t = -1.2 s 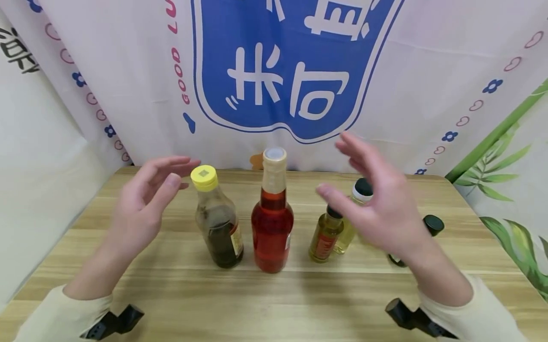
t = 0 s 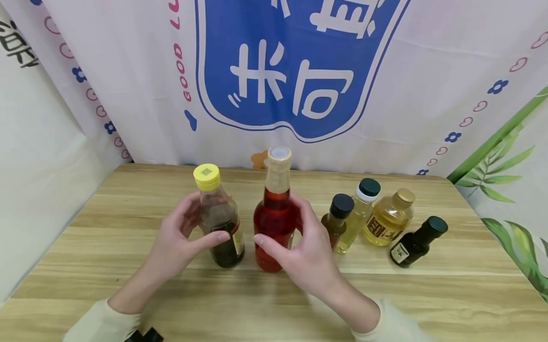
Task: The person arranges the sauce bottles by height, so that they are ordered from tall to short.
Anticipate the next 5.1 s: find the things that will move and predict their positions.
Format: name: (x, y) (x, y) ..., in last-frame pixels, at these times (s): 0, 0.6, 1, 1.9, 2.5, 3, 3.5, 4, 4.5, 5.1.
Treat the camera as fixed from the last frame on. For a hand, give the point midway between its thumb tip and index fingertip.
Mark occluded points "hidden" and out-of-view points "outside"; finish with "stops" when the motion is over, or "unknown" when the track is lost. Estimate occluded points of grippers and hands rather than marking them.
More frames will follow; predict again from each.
tall glass bottle of red sauce: (276, 220) (276, 220) (275, 220) (275, 220) (275, 220) (271, 216) (259, 194) (254, 177) (248, 170) (239, 156)
right hand: (262, 213) (264, 219) (263, 223) (263, 223) (263, 224) (259, 218) (248, 199) (244, 179) (238, 172) (231, 158)

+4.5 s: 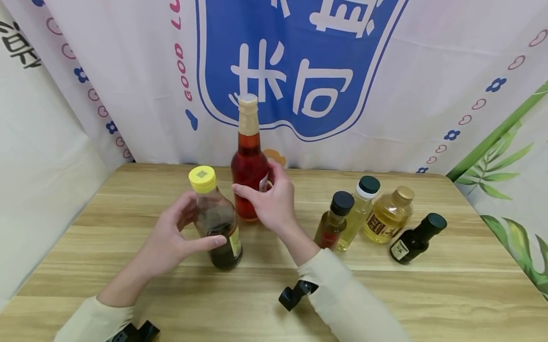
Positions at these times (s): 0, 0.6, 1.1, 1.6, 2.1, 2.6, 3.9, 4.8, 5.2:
tall glass bottle of red sauce: (249, 168) (240, 155) (237, 153) (234, 151) stops
right hand: (239, 170) (232, 157) (230, 152) (228, 151) (227, 149) (227, 150) (226, 152) (230, 139) (244, 121)

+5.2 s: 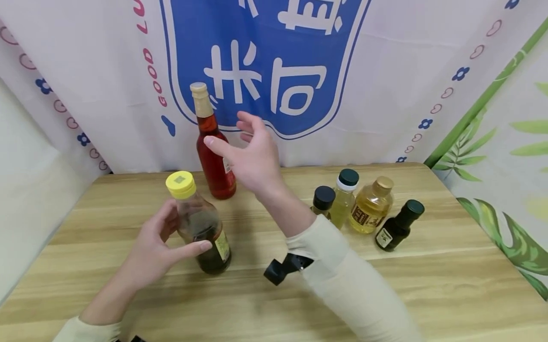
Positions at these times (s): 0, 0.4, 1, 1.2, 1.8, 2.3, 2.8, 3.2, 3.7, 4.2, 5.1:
dark sauce bottle with yellow cap: (200, 225) (199, 224) (199, 225) (199, 225) (198, 225) (198, 225) (198, 226) (198, 226) (198, 226) (198, 225) (214, 188)
left hand: (199, 222) (196, 223) (196, 223) (196, 223) (195, 222) (195, 223) (194, 224) (194, 224) (194, 224) (194, 223) (211, 184)
right hand: (219, 124) (258, 112) (332, 143) (337, 162) (334, 193) (331, 199) (330, 205) stops

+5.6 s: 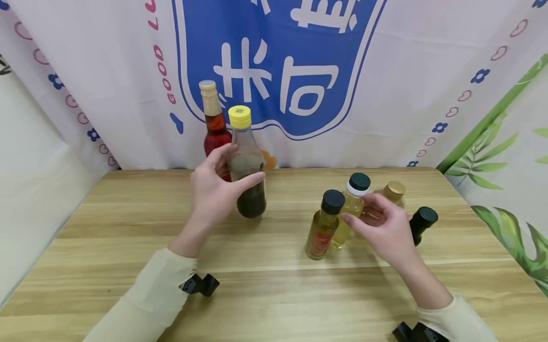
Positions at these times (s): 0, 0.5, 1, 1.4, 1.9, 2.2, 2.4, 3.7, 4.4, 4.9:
dark sauce bottle with yellow cap: (247, 164) (254, 161) stops
left hand: (242, 159) (250, 152) (253, 150) (252, 150) (251, 149) (252, 151) (251, 151) (248, 153) (248, 153) (243, 144)

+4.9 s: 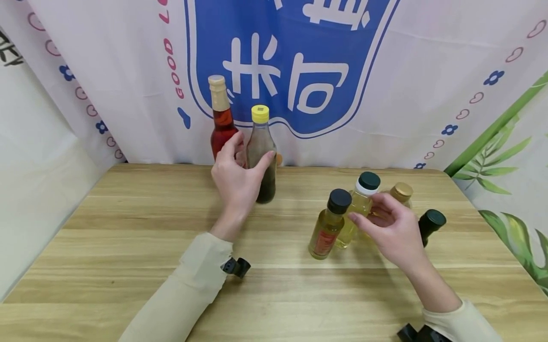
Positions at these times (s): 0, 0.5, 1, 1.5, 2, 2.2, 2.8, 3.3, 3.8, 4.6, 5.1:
left hand: (251, 141) (294, 159) (321, 201) (322, 211) (323, 216) (324, 218) (325, 221) (323, 222) (321, 223) stops

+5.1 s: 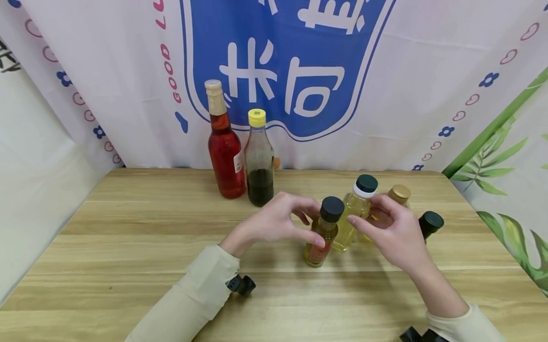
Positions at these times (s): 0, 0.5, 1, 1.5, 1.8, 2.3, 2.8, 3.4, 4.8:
pale yellow bottle with green and white cap: (355, 210) (354, 204) (331, 176) (306, 168) (297, 167) (290, 167) stops
right hand: (345, 208) (345, 201) (323, 173) (297, 162) (289, 164) (281, 163) (280, 160) (283, 162) (291, 156)

